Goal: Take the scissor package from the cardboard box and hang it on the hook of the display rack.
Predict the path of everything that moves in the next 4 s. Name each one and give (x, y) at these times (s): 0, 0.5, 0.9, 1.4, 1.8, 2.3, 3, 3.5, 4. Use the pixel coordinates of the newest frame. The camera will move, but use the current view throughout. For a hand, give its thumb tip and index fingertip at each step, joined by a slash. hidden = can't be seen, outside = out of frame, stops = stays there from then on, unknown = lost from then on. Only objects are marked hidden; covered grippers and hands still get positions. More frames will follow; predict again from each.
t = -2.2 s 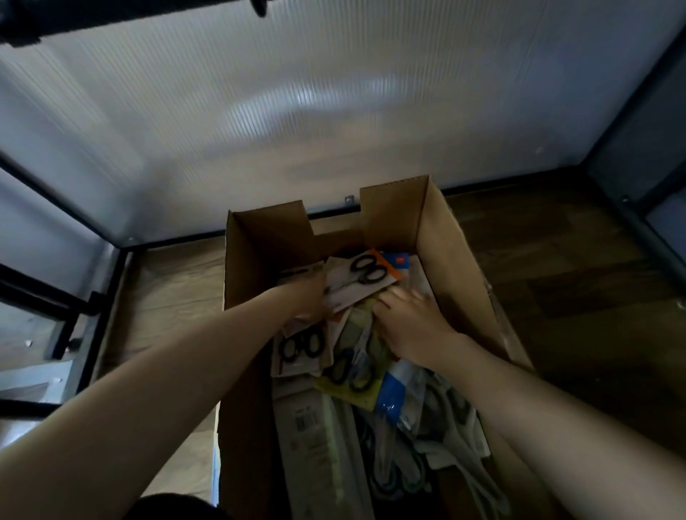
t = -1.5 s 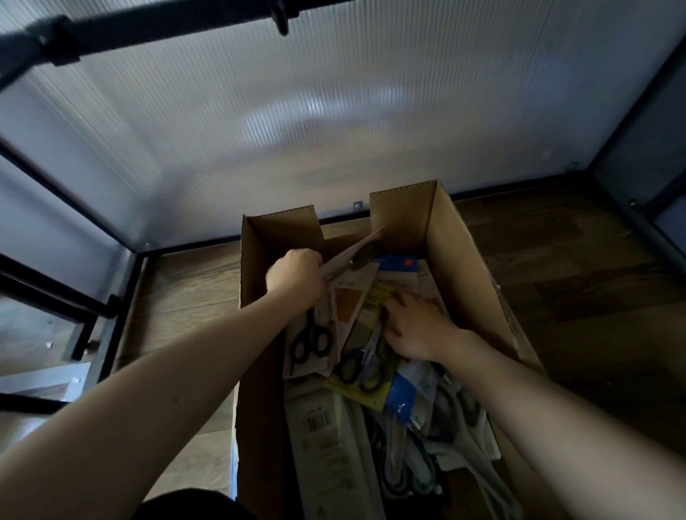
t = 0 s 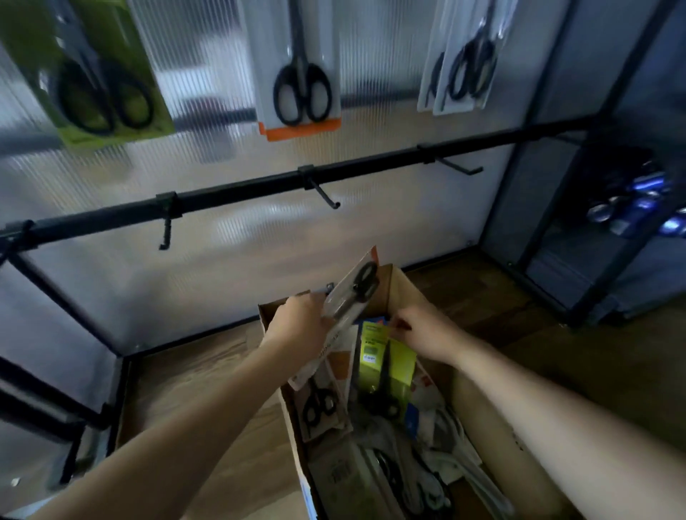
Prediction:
white and orange scissors package: (343, 303) (282, 206) outside outside outside outside (291, 191) (390, 214) (350, 43)
green scissors package: (385, 372) (374, 266) (176, 114) outside outside outside outside stops
left hand: (330, 311)/(326, 309) (249, 234)/(245, 246) outside outside outside outside (273, 206)/(232, 82) (398, 168)/(379, 148) outside
right hand: (389, 329)/(391, 336) (362, 210)/(357, 217) outside outside outside outside (385, 82)/(369, 87) (456, 173)/(438, 131) (416, 121)/(451, 139)

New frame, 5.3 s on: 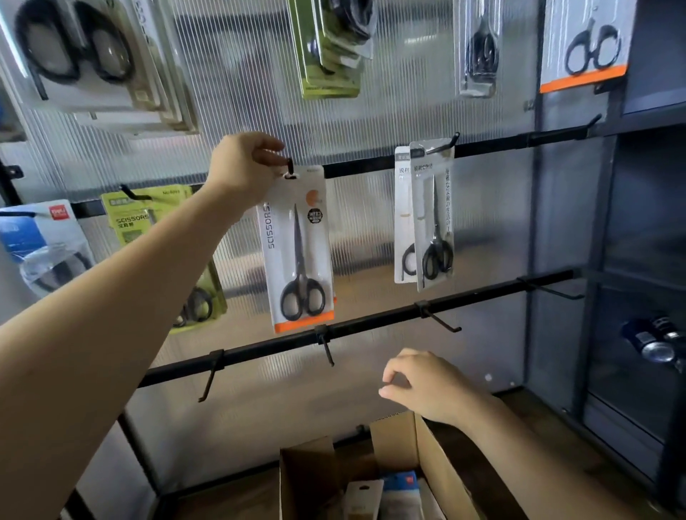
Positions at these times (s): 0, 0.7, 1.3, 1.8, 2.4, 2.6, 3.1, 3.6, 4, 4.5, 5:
white and orange scissors package: (298, 252) (305, 222) stops
white Japanese-label scissors package: hidden outside outside outside outside outside outside outside outside outside (248, 435)
white Japanese-label scissors package: (362, 502) (362, 502) (362, 502) (362, 502) (362, 502) (363, 518) (370, 511) outside (382, 485) (387, 486) (347, 406)
left hand: (276, 169)/(283, 149) (330, 384)/(340, 351) outside outside outside outside outside outside (344, 519)/(347, 519) (306, 456)/(312, 459) (262, 374)/(265, 375)
right hand: (378, 383)/(381, 377) (376, 433)/(373, 426) outside outside outside/(382, 504) (377, 509)/(380, 493) (377, 503)/(384, 474) (399, 504)/(390, 495) (387, 480)/(368, 479) (369, 437)/(379, 428) (356, 351)/(350, 347)

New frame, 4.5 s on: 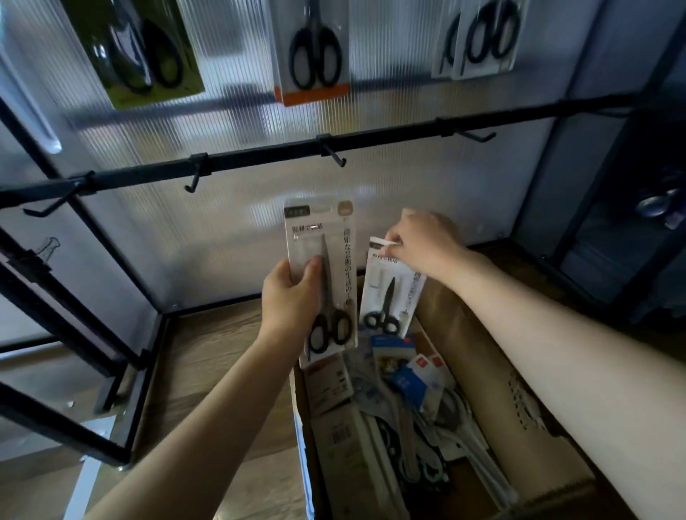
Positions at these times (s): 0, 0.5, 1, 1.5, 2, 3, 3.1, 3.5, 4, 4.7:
white Japanese-label scissors package: (324, 281) (281, 145) (345, 25) outside outside outside outside outside outside outside
white Japanese-label scissors package: (390, 289) (366, 189) (453, 55) outside outside outside outside outside (509, 9) (509, 9)
left hand: (314, 252)/(320, 256) (268, 125)/(272, 130) (328, 10)/(329, 18) outside outside outside outside outside outside outside
right hand: (376, 248)/(385, 243) (381, 131)/(372, 131) outside outside outside outside outside outside outside outside

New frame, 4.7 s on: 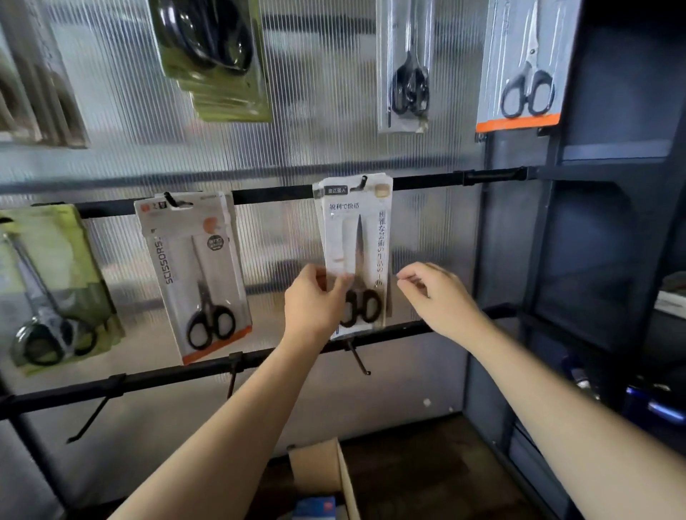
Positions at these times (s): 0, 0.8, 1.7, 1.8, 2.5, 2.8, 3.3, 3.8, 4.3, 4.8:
left hand: (347, 268)/(335, 280) outside outside outside outside (223, 500)/(224, 483) outside outside outside outside
right hand: (401, 279)/(395, 277) outside/(327, 518) outside outside outside outside (70, 384)/(84, 392) outside outside outside

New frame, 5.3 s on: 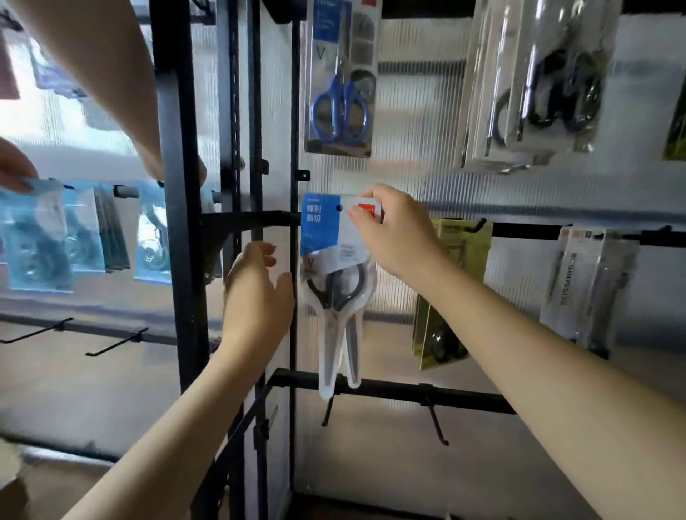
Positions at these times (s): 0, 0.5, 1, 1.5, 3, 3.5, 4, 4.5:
left hand: (284, 268)/(270, 243) (303, 295)/(292, 266) (337, 326)/(329, 302) (451, 461)/(447, 433) outside outside outside outside
right hand: (351, 201)/(350, 205) (348, 201)/(347, 203) (368, 233)/(375, 227) (468, 418)/(461, 413) outside outside outside outside

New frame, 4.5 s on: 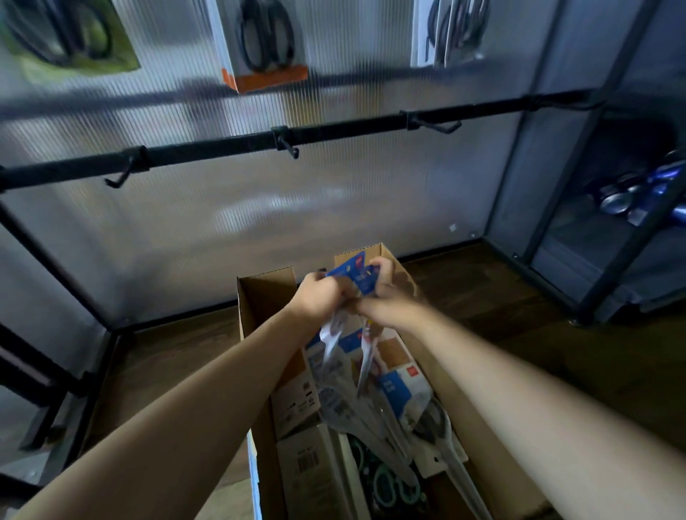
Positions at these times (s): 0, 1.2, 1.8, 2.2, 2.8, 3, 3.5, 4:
blue-header red scissors package: (336, 316) (48, 153) hidden hidden hidden hidden hidden hidden
blue-header red scissors package: (369, 327) (251, 184) outside outside outside outside outside outside
left hand: (352, 297)/(349, 294) (108, 113)/(128, 78) outside unknown
right hand: (340, 305)/(364, 262) (224, 127)/(260, 81) outside outside outside outside outside outside

